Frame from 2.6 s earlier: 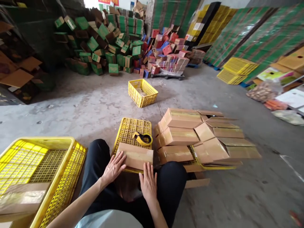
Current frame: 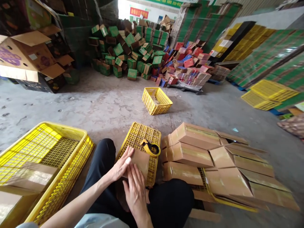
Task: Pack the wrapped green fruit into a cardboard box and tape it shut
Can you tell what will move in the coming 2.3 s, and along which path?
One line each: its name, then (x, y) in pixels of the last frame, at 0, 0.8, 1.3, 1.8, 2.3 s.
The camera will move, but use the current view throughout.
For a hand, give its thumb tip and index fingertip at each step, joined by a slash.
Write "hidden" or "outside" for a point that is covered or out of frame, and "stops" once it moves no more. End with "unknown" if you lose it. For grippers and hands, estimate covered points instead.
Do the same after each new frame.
small brown cardboard box: (136, 166) (131, 164) stops
left hand: (130, 158)/(133, 149) (132, 189)/(134, 167) (127, 180)/(132, 166) (126, 177)/(131, 165) (126, 178)/(132, 166)
right hand: (127, 179)/(129, 165) (134, 179)/(137, 168) (132, 180)/(130, 170) (133, 169)/(132, 158) (126, 161)/(124, 150)

